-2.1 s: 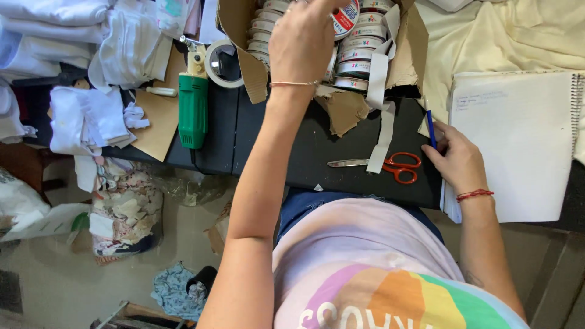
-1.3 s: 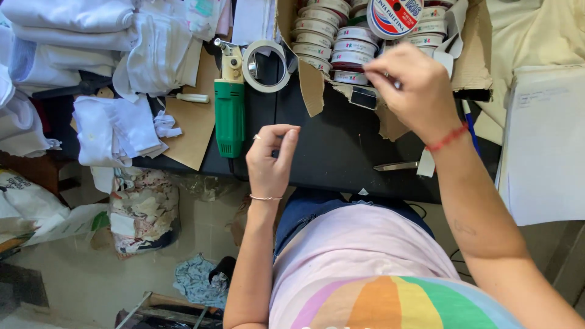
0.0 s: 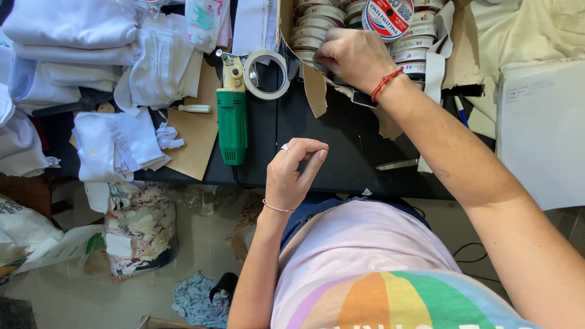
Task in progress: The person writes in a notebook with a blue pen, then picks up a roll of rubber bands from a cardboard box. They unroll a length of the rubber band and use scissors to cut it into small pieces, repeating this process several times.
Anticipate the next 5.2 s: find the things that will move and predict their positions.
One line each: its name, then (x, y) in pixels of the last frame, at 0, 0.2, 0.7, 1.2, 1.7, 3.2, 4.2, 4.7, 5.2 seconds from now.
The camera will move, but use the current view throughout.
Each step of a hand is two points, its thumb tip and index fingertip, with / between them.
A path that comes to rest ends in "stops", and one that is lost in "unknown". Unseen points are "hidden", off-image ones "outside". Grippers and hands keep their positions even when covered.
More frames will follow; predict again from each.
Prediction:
spool of white label ribbon: (309, 56) (309, 55) (351, 98) (381, 166) (373, 167) (337, 173) (345, 169) (347, 172) (349, 175)
long printed ribbon strip: hidden hidden hidden hidden hidden (431, 146) (442, 140) (426, 147) (427, 151)
left hand: (321, 151)/(325, 150) (320, 151)/(324, 150) (336, 164)/(294, 126) (389, 169)/(405, 168) (385, 178)/(401, 180) (344, 173)/(345, 159) (351, 171)/(358, 163) (350, 175)/(358, 166) (353, 179)/(361, 168)
right hand: (320, 56)/(321, 56) (318, 58)/(322, 58) (397, 106)/(397, 101) (404, 160)/(385, 154) (392, 167)/(384, 164) (523, 121)/(543, 116) (533, 112)/(558, 107) (498, 124)/(515, 112) (498, 131)/(513, 111)

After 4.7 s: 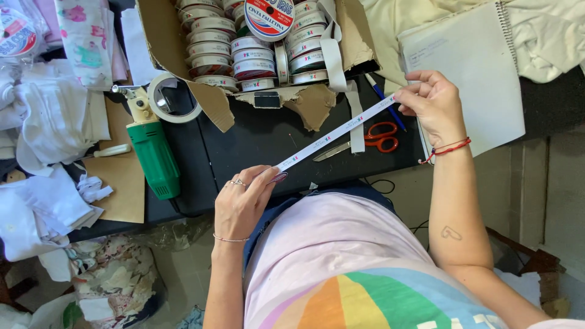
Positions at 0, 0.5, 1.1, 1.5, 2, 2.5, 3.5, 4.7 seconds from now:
red-handled scissors: (367, 140) (367, 140) (367, 140) (367, 140) (367, 140) (367, 140) (369, 203) (292, 186)
spool of white label ribbon: (272, 177) (278, 179) (275, 179) (247, 190) (246, 189) (248, 184) stops
long printed ribbon strip: (336, 133) (341, 136) (345, 131) (351, 126) (359, 125) (353, 111) (334, 119) (331, 114)
left hand: (271, 181)/(275, 170) (277, 183)/(281, 171) (274, 181)/(279, 167) (256, 187)/(250, 177) (254, 191)/(250, 184) (254, 185)/(251, 183) (255, 186)/(252, 180) (244, 189)/(243, 188)
right hand: (396, 94)/(408, 79) (400, 100)/(409, 77) (400, 95)/(410, 78) (437, 80)/(453, 62) unknown

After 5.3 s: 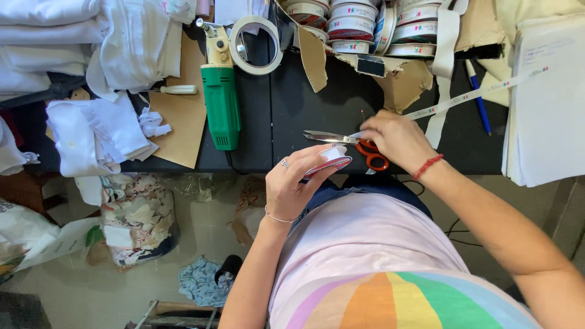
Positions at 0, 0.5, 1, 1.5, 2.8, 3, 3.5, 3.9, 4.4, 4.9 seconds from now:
red-handled scissors: (355, 143) (336, 121) stops
spool of white label ribbon: (329, 162) (328, 157) (336, 160) (348, 163) (319, 26) (310, 30) (306, 24) stops
spool of white label ribbon: (305, 14) (305, 14) (305, 14) (305, 14) (305, 14) (305, 14) (298, 11) outside (387, 161) (392, 177)
left hand: (335, 164)/(328, 160) (329, 160)/(328, 156) (339, 159)/(338, 153) (349, 161)/(349, 157) (289, 69)/(281, 52) (287, 76)/(280, 59) (290, 79)/(289, 63) (310, 86)/(301, 62) (398, 164)/(394, 142) (401, 184)/(399, 163)
right hand: (365, 133)/(365, 126) (352, 128)/(350, 123) (326, 141)/(328, 144) (336, 138)/(344, 146) (322, 22)/(336, 13) (323, 38)/(319, 15) (312, 7)/(315, 4) outside (428, 142)/(425, 142) (442, 143)/(449, 135)

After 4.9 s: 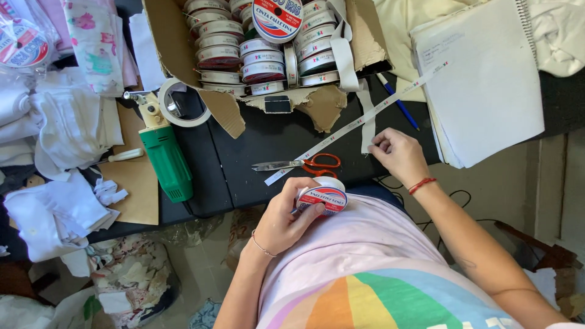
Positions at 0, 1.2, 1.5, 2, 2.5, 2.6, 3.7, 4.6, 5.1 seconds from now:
red-handled scissors: (303, 164) (303, 164) (292, 171) (330, 181) (284, 180) (284, 180) (296, 172) (272, 174) (272, 174)
spool of white label ribbon: (322, 196) (258, 187) (258, 183) (257, 189) (259, 191) (258, 191) (260, 195) (287, 209) (288, 214)
short white ribbon piece: hidden (283, 161) (279, 158) (272, 157) (278, 157) (276, 157) (270, 154) stops
left hand: (321, 205)/(314, 186) (262, 191)/(264, 183) (261, 187)/(259, 178) (260, 190)/(255, 182) (267, 196)/(262, 185) (266, 195)/(261, 186) (262, 196)/(258, 188) (285, 212)/(284, 199) (285, 215)/(286, 203)
right hand: (371, 149)/(375, 140) (291, 156)/(292, 145) (319, 183)/(308, 159) (346, 202)/(346, 194) (296, 198)/(302, 197) (296, 198)/(303, 196) (318, 192)/(309, 170) (306, 172)/(302, 163) (279, 197)/(281, 197)

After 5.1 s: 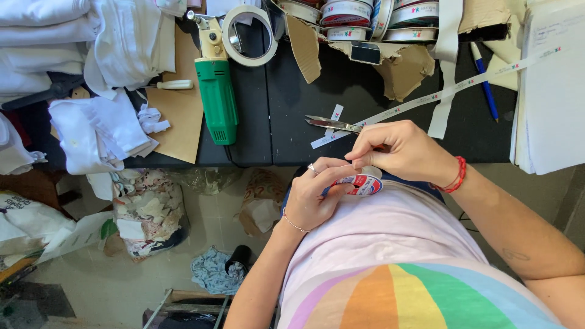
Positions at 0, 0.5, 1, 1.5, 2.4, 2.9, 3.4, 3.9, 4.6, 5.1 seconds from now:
red-handled scissors: (346, 127) (346, 127) (346, 127) (346, 127) (346, 127) (346, 127) (346, 127) (365, 126) (400, 148) (393, 149)
spool of white label ribbon: (359, 182) (351, 126) (309, 4) (302, 6) stops
spool of white label ribbon: hidden outside outside outside (326, 47) (362, 174) (343, 156) (328, 145) (319, 136) (324, 131)
left hand: (353, 182)/(358, 170) (346, 166)/(311, 131) (298, 164)/(282, 142) (304, 157)/(301, 139) (310, 141)/(285, 109) (370, 180)/(354, 161) (343, 164)/(332, 145) (324, 152)/(323, 144) (315, 152)/(310, 147) (319, 145)/(318, 135)
right hand: (351, 161)/(353, 161) (367, 126)/(367, 109) (322, 20)/outside outside (371, 52)/(371, 61) (374, 153)/(369, 151) (399, 112)/(403, 114) (378, 154)/(372, 131) (419, 179)/(379, 186) (390, 202)/(383, 181)

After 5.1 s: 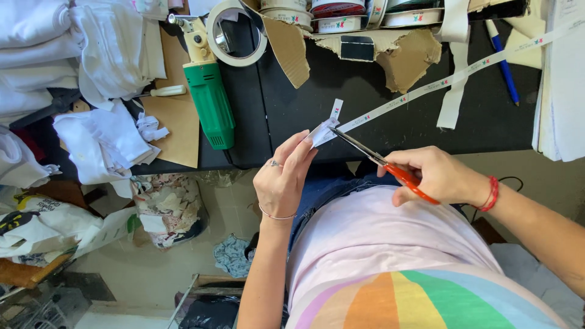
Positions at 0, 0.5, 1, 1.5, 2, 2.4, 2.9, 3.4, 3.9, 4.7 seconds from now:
red-handled scissors: (384, 164) (378, 151) (379, 147) (379, 150) (384, 134) (337, 148) stops
spool of white label ribbon: (313, 140) (326, 129) (333, 128) (332, 127) (327, 145) (349, 158) (356, 160) (368, 178) (357, 177) outside
short white ribbon piece: (327, 126) (347, 102) (355, 109) (356, 107) (347, 78) stops
left hand: (313, 149)/(310, 141) (333, 127)/(322, 139) (333, 129)/(329, 139) (336, 127)/(331, 137) (330, 147)/(316, 141) (353, 167)/(347, 162) (352, 167)/(354, 163) (356, 182)/(362, 176) (352, 178)/(351, 166) (275, 156)/(255, 143)
right hand: (392, 205)/(387, 179) (368, 190)/(378, 155) (373, 185)/(380, 152) (374, 183)/(382, 156) (402, 154)/(393, 128) (401, 102)/(414, 95) (401, 117)/(399, 108) (358, 161)/(350, 163) (365, 180)/(346, 144) outside

